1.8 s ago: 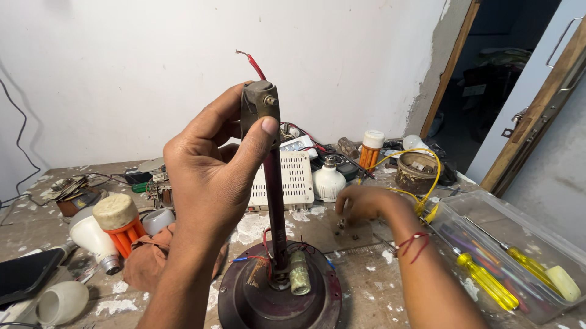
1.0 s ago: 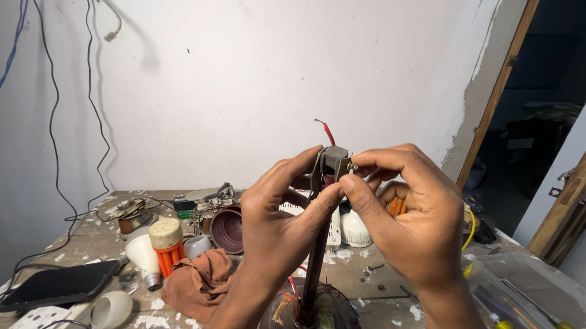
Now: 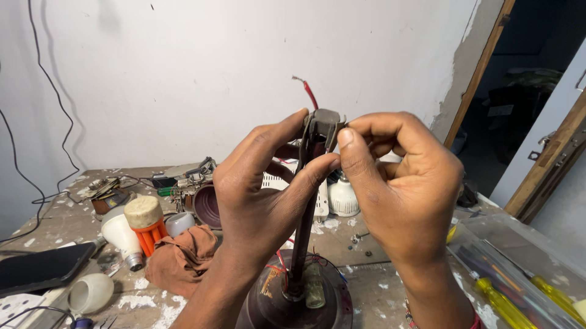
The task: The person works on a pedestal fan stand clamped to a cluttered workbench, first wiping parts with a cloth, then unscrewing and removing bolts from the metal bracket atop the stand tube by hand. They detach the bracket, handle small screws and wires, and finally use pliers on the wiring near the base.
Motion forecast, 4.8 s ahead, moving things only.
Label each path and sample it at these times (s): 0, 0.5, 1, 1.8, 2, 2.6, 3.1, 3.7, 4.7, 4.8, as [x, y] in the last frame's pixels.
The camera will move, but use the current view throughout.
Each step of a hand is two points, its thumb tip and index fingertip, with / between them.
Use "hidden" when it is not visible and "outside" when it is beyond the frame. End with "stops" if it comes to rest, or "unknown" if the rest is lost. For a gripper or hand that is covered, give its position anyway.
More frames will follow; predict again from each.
metal bracket plate: [333, 138] [334, 140] [331, 138] [329, 136] [328, 134] [333, 142] [324, 134] [291, 129] [280, 137] [283, 137]
small dark washer: [345, 131] [345, 130] [344, 129] [342, 128] [341, 130] [336, 130] [332, 130] hidden hidden hidden
left hand: [336, 160]/[307, 111] [340, 162]/[308, 109] [334, 158]/[306, 108] [331, 156]/[304, 108] [330, 154]/[304, 109] [334, 160]/[308, 111] [321, 152]/[302, 107] [303, 141]/[307, 109] [292, 137]/[301, 120] [296, 138]/[302, 121]
right hand: [347, 136]/[349, 128] [351, 132]/[352, 127] [344, 136]/[347, 122] [341, 137]/[346, 125] [340, 138]/[348, 125] [344, 139]/[350, 129] [340, 142]/[344, 122] [308, 132]/[298, 110] [295, 135]/[289, 108] [299, 134]/[295, 109]

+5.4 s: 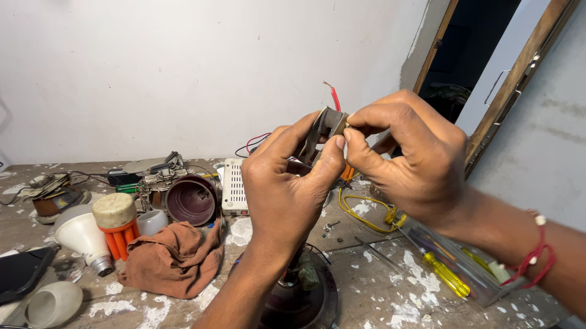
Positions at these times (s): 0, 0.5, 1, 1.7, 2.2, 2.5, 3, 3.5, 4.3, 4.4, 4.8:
dark rubber bushing: [332, 119] [333, 115] [335, 120] [330, 119] [340, 126] [333, 123] [315, 117] [310, 119] [326, 114] [341, 122] [386, 162]
metal bracket plate: [337, 130] [339, 126] [340, 130] [335, 132] [344, 138] [338, 135] [322, 127] [316, 128] [334, 127] [348, 134] [388, 173]
metal bracket plate: [313, 133] [315, 130] [318, 133] [316, 123] [327, 124] [320, 123] [298, 121] [291, 130] [312, 114] [327, 119] [369, 175]
long brass bolt: hidden hidden hidden hidden hidden [347, 133] [330, 127] [326, 128] [343, 126] hidden hidden
small dark washer: hidden [345, 119] [346, 123] [346, 128] [352, 137] [351, 137] [343, 206] [339, 238] hidden hidden hidden
left hand: [339, 141]/[324, 114] [337, 140]/[314, 102] [337, 143]/[315, 106] [332, 141]/[312, 107] [337, 147]/[320, 112] [331, 144]/[314, 109] [316, 139]/[299, 104] [312, 140]/[296, 110] [327, 140]/[308, 100] [337, 149]/[320, 110] [392, 180]/[372, 149]
right hand: [344, 131]/[357, 116] [352, 123]/[354, 113] [358, 122]/[356, 121] [357, 131]/[353, 126] [363, 137]/[359, 136] [365, 136]/[359, 134] [346, 229]/[342, 225] [343, 233]/[340, 228] [364, 132]/[350, 114] [367, 132]/[356, 112] [401, 166]/[388, 146]

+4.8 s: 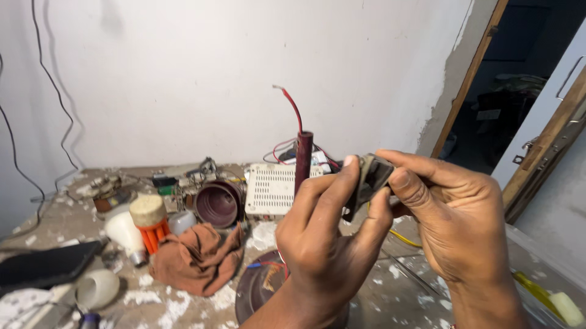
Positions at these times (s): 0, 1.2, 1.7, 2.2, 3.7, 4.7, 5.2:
dark rubber bushing: [378, 171] [292, 271] [281, 270] [262, 260] [235, 250] [246, 267] [252, 273]
metal bracket plate: [381, 184] [300, 280] [289, 282] [290, 260] [287, 260] [283, 279] [295, 281]
metal bracket plate: [359, 186] [283, 269] hidden hidden hidden [221, 255] [227, 269]
long brass bolt: hidden hidden [292, 276] [282, 256] [261, 246] [224, 243] [226, 246]
left hand: [382, 192]/[351, 157] [282, 287]/[280, 258] [272, 281]/[278, 265] [258, 266]/[267, 255] [240, 263]/[244, 244] [209, 251]/[221, 236] [209, 254]/[229, 252]
right hand: [400, 175]/[389, 153] [308, 278]/[300, 258] [293, 295]/[297, 260] [291, 279]/[289, 245] [257, 262]/[253, 243] [273, 251]/[256, 272] [282, 260]/[269, 267]

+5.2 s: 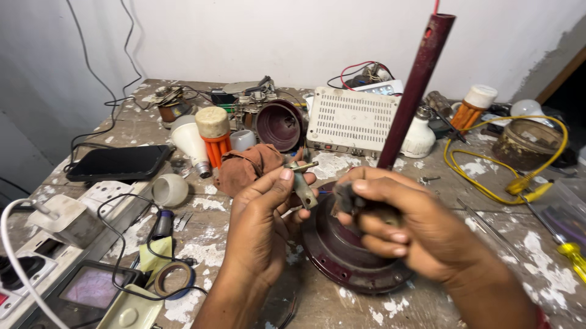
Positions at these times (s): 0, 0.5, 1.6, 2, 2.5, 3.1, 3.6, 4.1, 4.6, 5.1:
dark rubber bushing: [344, 196] [457, 184] [398, 166] stops
metal bracket plate: [382, 214] hidden [525, 180] [394, 213] [396, 216] [394, 213] [374, 225] [380, 222] [410, 206] [429, 203]
metal bracket plate: [303, 189] [318, 202] [297, 183] [324, 198] [352, 191] [347, 193] [339, 197] [341, 185] [367, 167] [445, 152]
long brass bolt: [304, 166] [322, 180] [297, 158] [336, 181] [335, 187] [334, 186] [309, 178] [306, 183] [308, 179] [310, 175]
left hand: [287, 172]/[306, 173] [306, 182]/[318, 184] [281, 164]/[295, 162] [313, 185]/[332, 174] [342, 206]/[333, 177] [334, 200]/[330, 182] [302, 182]/[302, 184] [308, 180]/[310, 185] [306, 180]/[304, 182] [303, 176]/[302, 181]
right hand: [369, 189]/[351, 194] [462, 183]/[463, 181] [494, 132]/[498, 125] [350, 186]/[358, 172] [361, 198]/[364, 197] [354, 194]/[358, 184] [327, 222]/[343, 175] [350, 198]/[355, 186] [377, 179]/[379, 179] [445, 158]/[446, 156]

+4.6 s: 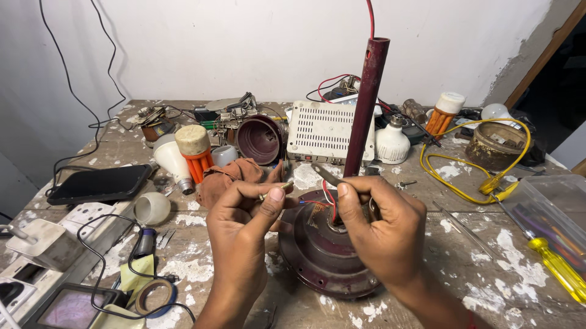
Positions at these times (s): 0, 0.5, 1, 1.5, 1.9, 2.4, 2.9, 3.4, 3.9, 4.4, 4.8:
metal bracket plate: [373, 210] [393, 207] [410, 204] [425, 201] [324, 214] [309, 219] [315, 209] [425, 142] [388, 174] stops
metal bracket plate: [327, 175] [413, 157] [388, 180] stops
long brass bolt: [278, 190] [283, 186] [284, 186] [284, 191] [279, 182] [298, 192] [301, 194] [292, 184] [297, 190] [302, 197] [329, 203]
left hand: [276, 191]/[275, 193] [275, 188]/[275, 193] [271, 187]/[273, 192] [288, 192]/[290, 187] [269, 183]/[281, 188] [282, 192]/[297, 198] [288, 197]/[297, 204] [281, 190]/[289, 198] [276, 184]/[286, 191] [306, 204]/[304, 192] [316, 214]/[312, 194]
right hand: [341, 186]/[344, 187] [415, 163]/[417, 161] [386, 182]/[397, 182] [416, 175]/[392, 178] [318, 206]/[304, 194] [320, 205]/[320, 195] [337, 207]/[336, 191] [438, 140]/[437, 128] [402, 167]/[404, 152] [363, 180]/[362, 173] [344, 204]/[347, 195]

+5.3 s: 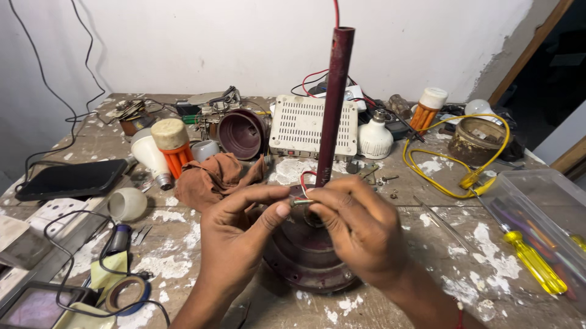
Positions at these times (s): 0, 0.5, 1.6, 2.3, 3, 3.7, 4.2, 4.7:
long brass bolt: [304, 202] [408, 167] hidden [392, 177] stops
left hand: [283, 208]/[284, 189] [263, 189]/[263, 183] [292, 157]/[292, 150] [316, 217]/[312, 191] [307, 208]/[320, 192] [311, 212]/[311, 203] [313, 211]/[308, 197] [319, 206]/[313, 194]
right hand: [313, 206]/[315, 191] [413, 164]/[410, 156] [375, 168]/[374, 157] [333, 198]/[338, 187] [342, 205]/[336, 191] [335, 212]/[332, 191] [333, 209]/[331, 189] [336, 206]/[334, 198]

